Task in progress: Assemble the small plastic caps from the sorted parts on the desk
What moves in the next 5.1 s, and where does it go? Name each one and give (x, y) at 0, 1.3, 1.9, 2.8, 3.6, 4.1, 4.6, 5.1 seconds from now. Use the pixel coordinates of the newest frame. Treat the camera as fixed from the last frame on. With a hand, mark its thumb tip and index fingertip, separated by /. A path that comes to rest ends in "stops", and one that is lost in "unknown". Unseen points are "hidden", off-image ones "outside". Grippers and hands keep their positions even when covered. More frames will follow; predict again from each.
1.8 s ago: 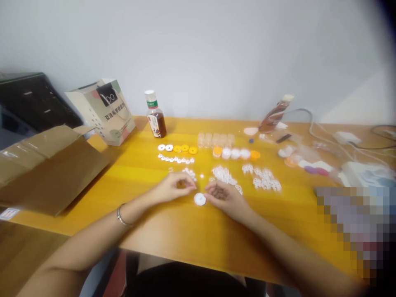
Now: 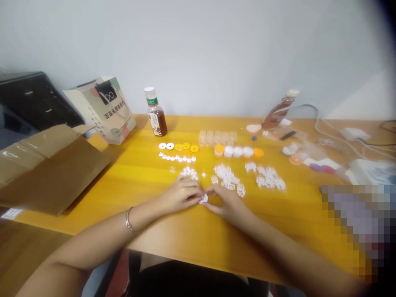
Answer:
white round cap base: (203, 198) (203, 197) (205, 199) (204, 189) (203, 191) (204, 191) (204, 192) (211, 182)
left hand: (202, 199)/(204, 197) (199, 204)/(203, 200) (203, 195)/(203, 196) (182, 178)/(182, 179) (198, 190)/(202, 188) (196, 197)/(201, 194) (196, 194)/(202, 193) (198, 176)/(204, 173)
right hand: (206, 202)/(204, 196) (211, 205)/(201, 198) (207, 201)/(202, 200) (205, 194)/(202, 182) (203, 197)/(203, 185) (204, 197)/(203, 186) (205, 197)/(207, 185) (210, 189)/(211, 176)

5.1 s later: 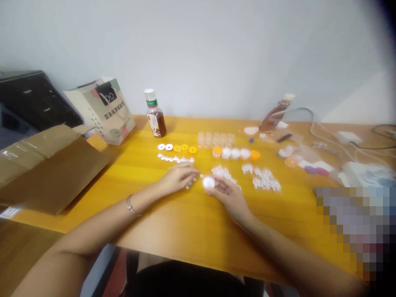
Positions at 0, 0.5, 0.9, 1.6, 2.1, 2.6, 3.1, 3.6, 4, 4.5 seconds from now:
left hand: (196, 176)/(202, 174) (200, 176)/(201, 178) (205, 181)/(207, 181) (205, 183)/(206, 182) (207, 184)/(203, 178) (205, 181)/(203, 178) (206, 184)/(203, 179) (207, 185)/(203, 179) (200, 163)/(198, 160) (212, 154)/(215, 148)

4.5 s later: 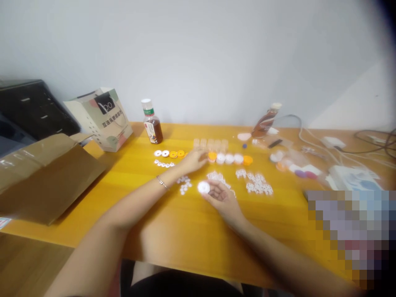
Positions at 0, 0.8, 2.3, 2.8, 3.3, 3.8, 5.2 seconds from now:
orange round cap: (212, 156) (193, 177) (200, 191) (199, 193) (198, 192) (199, 191) (192, 182)
left hand: (207, 160)/(210, 154) (190, 174)/(196, 170) (203, 198)/(204, 186) (199, 199)/(203, 188) (199, 197)/(201, 192) (199, 193)/(200, 195) (190, 190)/(194, 176)
right hand: (203, 193)/(205, 182) (207, 192)/(209, 180) (203, 197)/(204, 187) (201, 199)/(203, 191) (200, 200)/(202, 191) (200, 197)/(201, 191) (202, 195)/(204, 185)

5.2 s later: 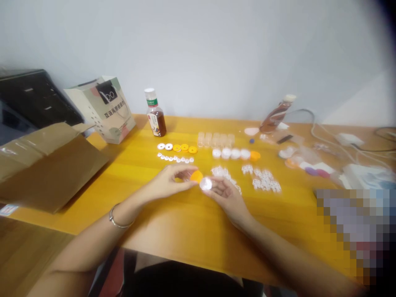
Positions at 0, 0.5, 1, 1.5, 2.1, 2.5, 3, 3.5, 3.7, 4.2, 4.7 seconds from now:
orange round cap: (197, 177) (199, 178) (203, 180) (206, 185) (205, 187) (203, 185) (187, 198) (189, 201) stops
left hand: (195, 184)/(198, 170) (196, 182)/(202, 173) (199, 185)/(205, 174) (201, 190)/(212, 179) (202, 190)/(211, 181) (202, 190)/(208, 181) (185, 204)/(192, 199) (201, 191)/(203, 187) (203, 190)/(207, 189) (204, 187)/(206, 187) (205, 188)/(201, 183)
right hand: (206, 190)/(209, 180) (209, 190)/(213, 179) (209, 191)/(210, 180) (206, 194)/(209, 185) (205, 194)/(209, 186) (204, 193)/(206, 183) (206, 190)/(207, 180) (205, 192)/(210, 184) (207, 189)/(212, 185) (210, 184)/(215, 187) (209, 186)/(214, 187)

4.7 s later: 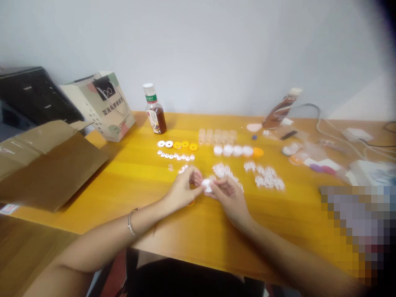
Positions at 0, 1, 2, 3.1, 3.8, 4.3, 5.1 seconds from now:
white round cap base: (207, 185) (208, 181) (205, 197) (206, 200) (207, 194) (209, 182) (210, 185)
orange round cap: (191, 200) (191, 200) (191, 200) (191, 200) (191, 200) (190, 197) (204, 182)
left hand: (206, 186)/(202, 181) (197, 201)/(199, 193) (202, 194)/(209, 195) (195, 201)/(204, 201) (196, 194)/(209, 188) (190, 203)/(197, 197) (203, 190)/(205, 175)
right hand: (210, 184)/(216, 185) (209, 188)/(210, 177) (204, 199)/(200, 191) (207, 201)/(200, 193) (210, 195)/(202, 184) (211, 189)/(207, 176) (209, 191)/(209, 180)

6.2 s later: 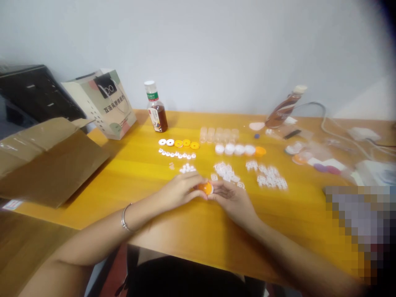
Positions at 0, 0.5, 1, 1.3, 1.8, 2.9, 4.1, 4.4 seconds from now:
white round cap base: (209, 190) (208, 190) (204, 199) hidden hidden (202, 203) stops
orange round cap: (206, 189) (205, 189) (203, 197) (201, 198) stops
white plastic clip: (251, 165) (251, 165) (251, 165) (251, 166) (251, 167) (217, 178) (212, 177) (210, 184)
small white plastic frame: (214, 177) (214, 177) (214, 177) (214, 177) (214, 177) (213, 174) (207, 176) (206, 181)
left hand: (208, 195)/(208, 188) (206, 198)/(209, 188) (206, 206)/(208, 198) (197, 202)/(204, 196) (209, 213)/(210, 196) (213, 174)/(215, 174) (207, 178)/(212, 172) (204, 181)/(213, 179)
right hand: (209, 195)/(206, 185) (207, 196)/(206, 186) (208, 196)/(208, 189) (245, 163)/(243, 165) (252, 169)/(248, 168) (219, 177)/(219, 178) (215, 179)/(213, 177) (213, 182)/(209, 182)

